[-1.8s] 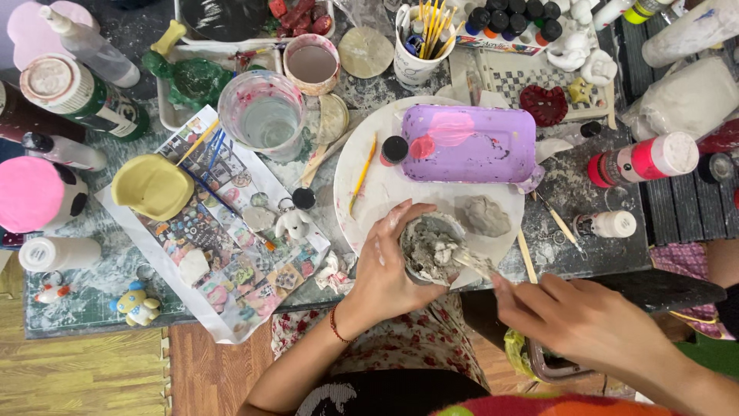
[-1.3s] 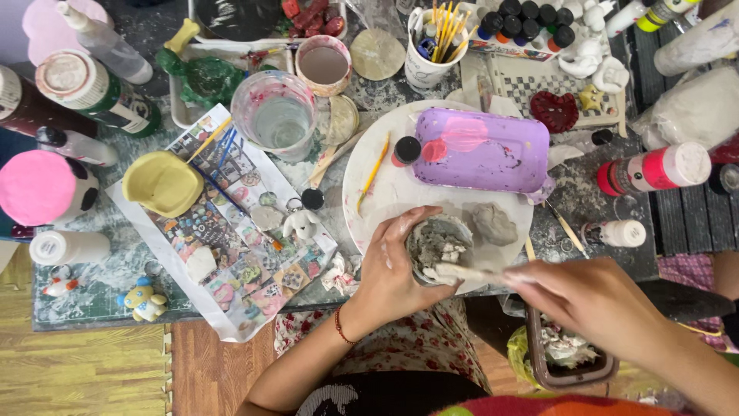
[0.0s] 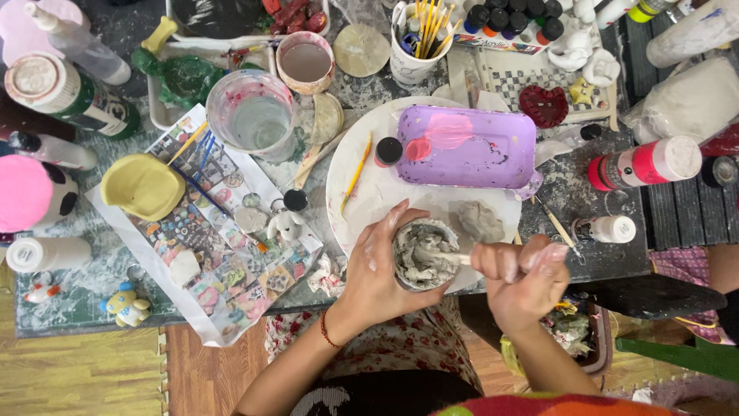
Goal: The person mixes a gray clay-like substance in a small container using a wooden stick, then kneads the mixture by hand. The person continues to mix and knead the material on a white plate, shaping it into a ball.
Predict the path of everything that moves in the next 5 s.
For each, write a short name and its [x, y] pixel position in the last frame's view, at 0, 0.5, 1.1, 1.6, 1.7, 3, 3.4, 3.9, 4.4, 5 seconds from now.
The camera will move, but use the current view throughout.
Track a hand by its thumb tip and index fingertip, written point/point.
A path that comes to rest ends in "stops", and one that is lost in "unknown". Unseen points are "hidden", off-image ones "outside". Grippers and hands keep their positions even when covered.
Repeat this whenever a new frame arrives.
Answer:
wooden craft stick: [460, 259] [514, 269] hidden hidden hidden [495, 287] [455, 268] [444, 258] [466, 240] hidden
gray clay mixture: [427, 254] [429, 251] [428, 251] [414, 263] [414, 257] [431, 252] [434, 250] [421, 254] [434, 250] [434, 250]
right hand: [566, 251]/[528, 271] [692, 320]/[631, 323] [498, 168]/[499, 207] [437, 244]/[467, 254] [476, 274]/[495, 277] [570, 342]/[526, 293] [502, 298]/[468, 271] [469, 253]/[475, 273] [552, 211]/[516, 242] [489, 305]/[486, 307]

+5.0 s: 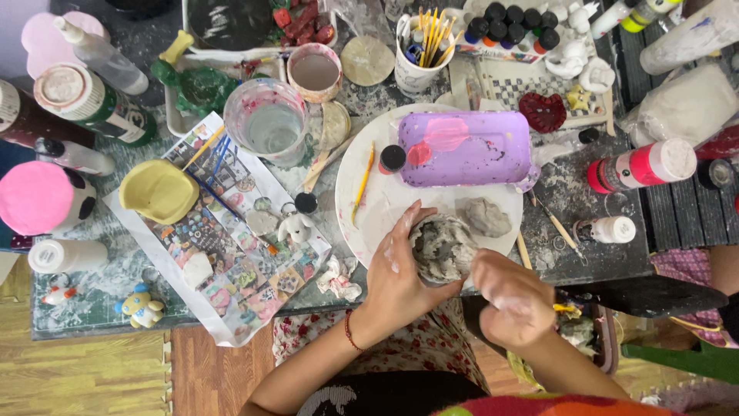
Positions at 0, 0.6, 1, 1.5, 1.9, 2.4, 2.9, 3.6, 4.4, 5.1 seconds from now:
wooden craft stick: hidden hidden hidden hidden [464, 283] [480, 255] [448, 238] [473, 267] [494, 304] [467, 266]
right hand: [500, 300]/[495, 303] [481, 153]/[479, 200] [510, 155]/[513, 204] [447, 334]/[457, 334] [466, 373]/[514, 360] [511, 280]/[510, 298] [504, 166]/[496, 216] [541, 303]/[522, 322] [652, 359]/[604, 372] [554, 292]/[530, 317]

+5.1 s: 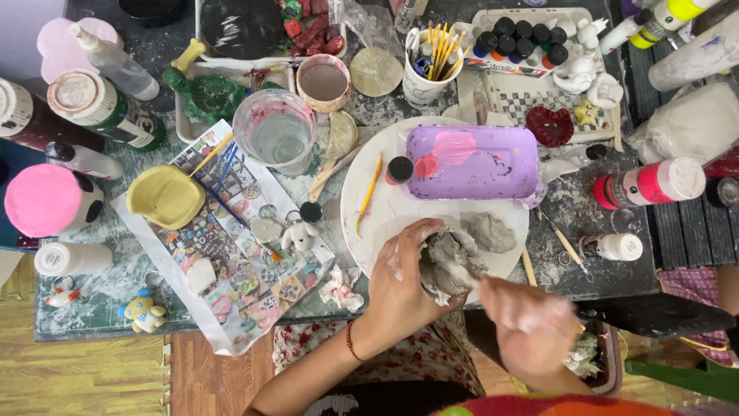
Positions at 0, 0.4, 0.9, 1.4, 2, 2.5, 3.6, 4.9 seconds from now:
wooden craft stick: [471, 280] [472, 271] [474, 259] [473, 245] [468, 241] hidden [489, 252] hidden
small clear plastic cup: [448, 260] [450, 261] [450, 267] [451, 269] [441, 271] [441, 270] [442, 268] [389, 351]
gray clay mixture: [449, 261] [448, 260] [447, 258] [448, 257] [443, 257] [448, 258] [458, 242] [398, 333]
left hand: [464, 293]/[432, 222] [459, 294]/[433, 222] [457, 293]/[432, 217] [458, 293]/[414, 199] [453, 293]/[409, 198] [453, 297]/[419, 203] [457, 291]/[419, 208] [331, 269]/[421, 328]
right hand: [559, 310]/[533, 334] [506, 286]/[504, 301] [500, 285]/[513, 274] [548, 300]/[509, 258] [484, 264]/[479, 254] [485, 251]/[499, 248] [496, 259]/[488, 250] [413, 326]/[421, 323]

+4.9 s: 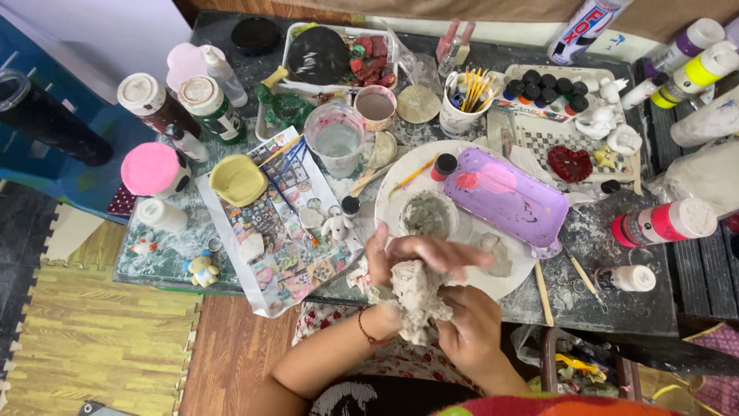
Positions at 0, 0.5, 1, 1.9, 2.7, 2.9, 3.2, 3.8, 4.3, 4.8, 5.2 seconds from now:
wooden craft stick: hidden [442, 282] [430, 287] [469, 233] stops
gray clay mixture: [418, 298] [422, 255] [407, 263] [416, 236] [487, 244] [492, 251] [439, 228] [429, 247] [494, 237] [497, 245] [464, 262]
left hand: [372, 229]/[438, 280] [365, 220]/[419, 199] [374, 212]/[403, 241] [343, 214]/[406, 170] [390, 232]/[406, 179] [399, 226]/[420, 173] [408, 192]/[470, 184] [427, 195]/[427, 245] [430, 232]/[460, 173] [418, 212]/[430, 157] [438, 208]/[486, 204]
right hand: [430, 307]/[437, 302] [454, 285]/[453, 285] [438, 293]/[443, 291] [474, 237]/[484, 200] [556, 223]/[493, 254] [570, 237]/[502, 262] [460, 301]/[436, 241] [495, 294]/[469, 229] [541, 274]/[507, 213] [623, 209]/[546, 240] [481, 311]/[466, 231]

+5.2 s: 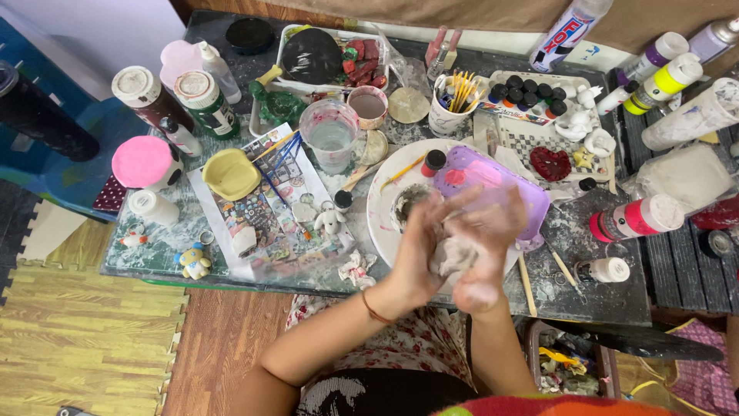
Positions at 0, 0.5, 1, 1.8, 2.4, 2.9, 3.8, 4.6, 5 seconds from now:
wooden craft stick: [460, 223] [460, 223] [460, 223] [476, 211] [453, 245] [459, 255] [468, 269] [536, 275] [527, 267]
gray clay mixture: [455, 254] [412, 242] [427, 248] [453, 258] stops
left hand: [429, 202]/[475, 199] [424, 219]/[432, 243] [427, 266]/[421, 237] [417, 256]/[396, 226] [465, 259]/[393, 180] [464, 255]/[392, 194] [463, 261]/[401, 179] [443, 270]/[438, 256] [462, 282]/[448, 263]
right hand: [471, 299]/[457, 223] [567, 308]/[556, 249] [475, 235]/[514, 214] [492, 207]/[477, 207] [470, 265]/[459, 256] [474, 270]/[463, 261] [481, 281]/[483, 274] [543, 290]/[531, 293] [534, 283]/[522, 287]

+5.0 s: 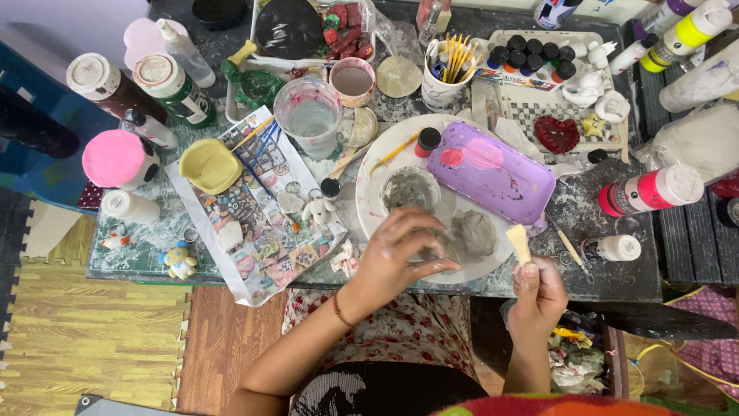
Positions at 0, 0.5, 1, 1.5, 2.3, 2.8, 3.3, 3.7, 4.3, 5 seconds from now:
wooden craft stick: [522, 252] [518, 253] [525, 239] [477, 247] [471, 257] [472, 256] [468, 260] [470, 261] [486, 257] [507, 246]
left hand: [453, 271]/[437, 252] [438, 268]/[432, 247] [434, 267]/[434, 235] [459, 305]/[483, 276] [480, 272]/[407, 185] [474, 258]/[408, 206] [462, 237]/[398, 182] [462, 228]/[403, 175] [420, 214]/[432, 197] [438, 267]/[443, 254]
right hand: [531, 266]/[519, 270] [526, 267]/[514, 272] [521, 262]/[508, 280] [516, 261]/[447, 265] [489, 272]/[476, 263] [490, 271]/[474, 260] [488, 274]/[473, 265] [491, 276]/[473, 272] [503, 280]/[484, 285] [519, 269]/[501, 271]

